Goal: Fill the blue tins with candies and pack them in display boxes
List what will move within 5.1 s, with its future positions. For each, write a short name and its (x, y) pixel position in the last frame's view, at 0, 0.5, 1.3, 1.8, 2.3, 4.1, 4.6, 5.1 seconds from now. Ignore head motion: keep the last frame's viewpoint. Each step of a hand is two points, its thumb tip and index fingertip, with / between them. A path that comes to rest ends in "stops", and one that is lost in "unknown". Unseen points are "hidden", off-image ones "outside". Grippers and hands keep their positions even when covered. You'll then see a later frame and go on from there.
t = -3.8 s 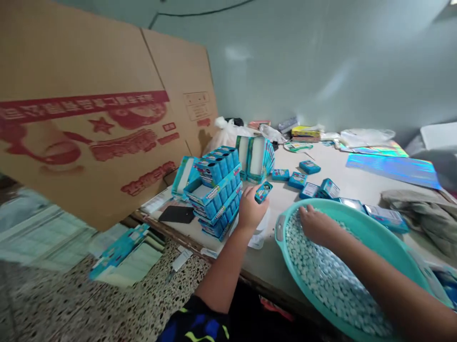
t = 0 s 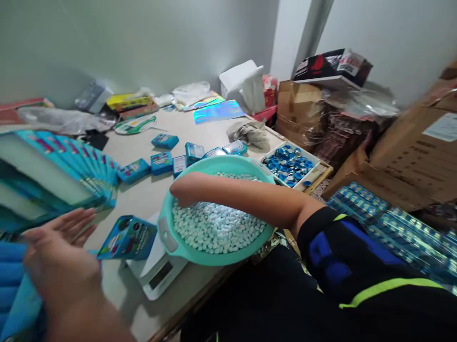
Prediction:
blue candy tin: (130, 238) (130, 238) (130, 238) (132, 246) (151, 218) (152, 238) (143, 250) (133, 245)

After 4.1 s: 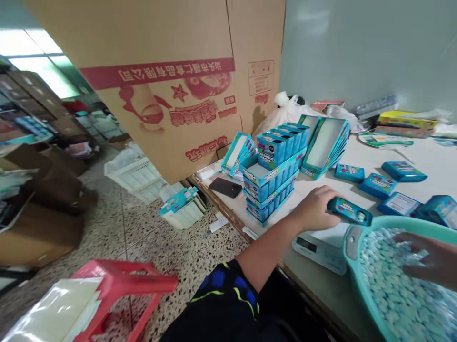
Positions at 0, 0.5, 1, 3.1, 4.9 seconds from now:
blue candy tin: (349, 212) (331, 209) (335, 201) (265, 139) hidden
blue candy tin: (398, 204) (398, 204) (398, 204) (398, 204) (417, 186)
left hand: (335, 218)/(350, 205) (327, 214)/(327, 191) (298, 171)/(316, 178) (286, 138)/(272, 123) (436, 192)/(410, 182)

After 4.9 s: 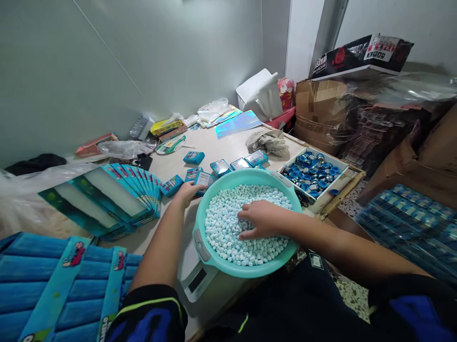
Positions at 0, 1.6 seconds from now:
blue candy tin: (204, 181) (201, 203)
left hand: (209, 178)/(202, 179) (211, 204)/(182, 194)
right hand: (239, 243)/(242, 224) (228, 227)/(229, 206)

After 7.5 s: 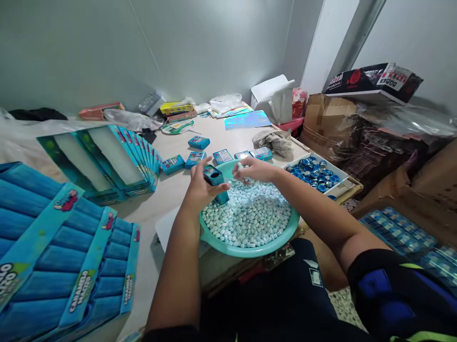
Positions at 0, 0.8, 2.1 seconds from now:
blue candy tin: (216, 182) (233, 187) (230, 190)
handful of pale candies: (241, 171) (233, 158) (236, 171)
left hand: (231, 185)/(211, 159) (241, 190)/(230, 168) (234, 187)/(230, 176)
right hand: (234, 177)/(237, 177) (226, 143)/(229, 148) (230, 152)/(233, 161)

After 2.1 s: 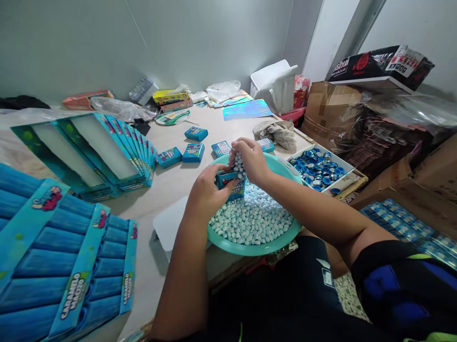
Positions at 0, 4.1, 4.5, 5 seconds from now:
handful of pale candies: (238, 163) (248, 159) (244, 161) (248, 163)
left hand: (235, 181)/(231, 170) (244, 186)/(244, 177) (241, 182)/(237, 173) (241, 183)/(236, 175)
right hand: (230, 142)/(234, 152) (247, 140)/(247, 147) (242, 146)/(242, 148) (242, 143)/(248, 152)

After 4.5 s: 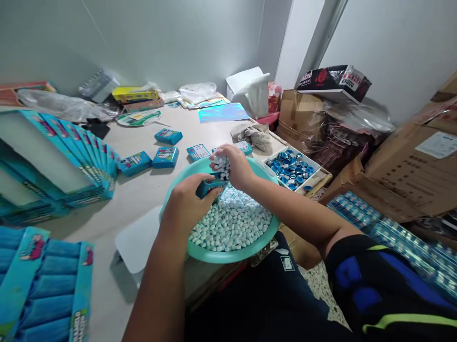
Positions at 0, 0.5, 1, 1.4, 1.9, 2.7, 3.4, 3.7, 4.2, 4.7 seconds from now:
blue candy tin: (211, 187) (216, 188) (213, 192) (215, 192) (211, 186) (209, 186) (189, 178) (193, 182) (210, 186) (210, 187)
left hand: (220, 188)/(215, 179) (220, 188)/(214, 181) (218, 189)/(213, 180) (217, 187)/(212, 180) (216, 186)/(207, 172) (214, 184)/(201, 166) (192, 171)/(166, 159) (199, 177)/(180, 164) (218, 188)/(211, 177) (213, 185)/(206, 177)
right hand: (218, 151)/(220, 154) (219, 148)/(226, 157) (214, 147)/(217, 159) (214, 146)/(215, 158) (212, 146)/(210, 157) (216, 143)/(207, 148) (210, 213)/(220, 195) (214, 183)/(226, 183) (217, 144)/(220, 149) (214, 142)/(212, 157)

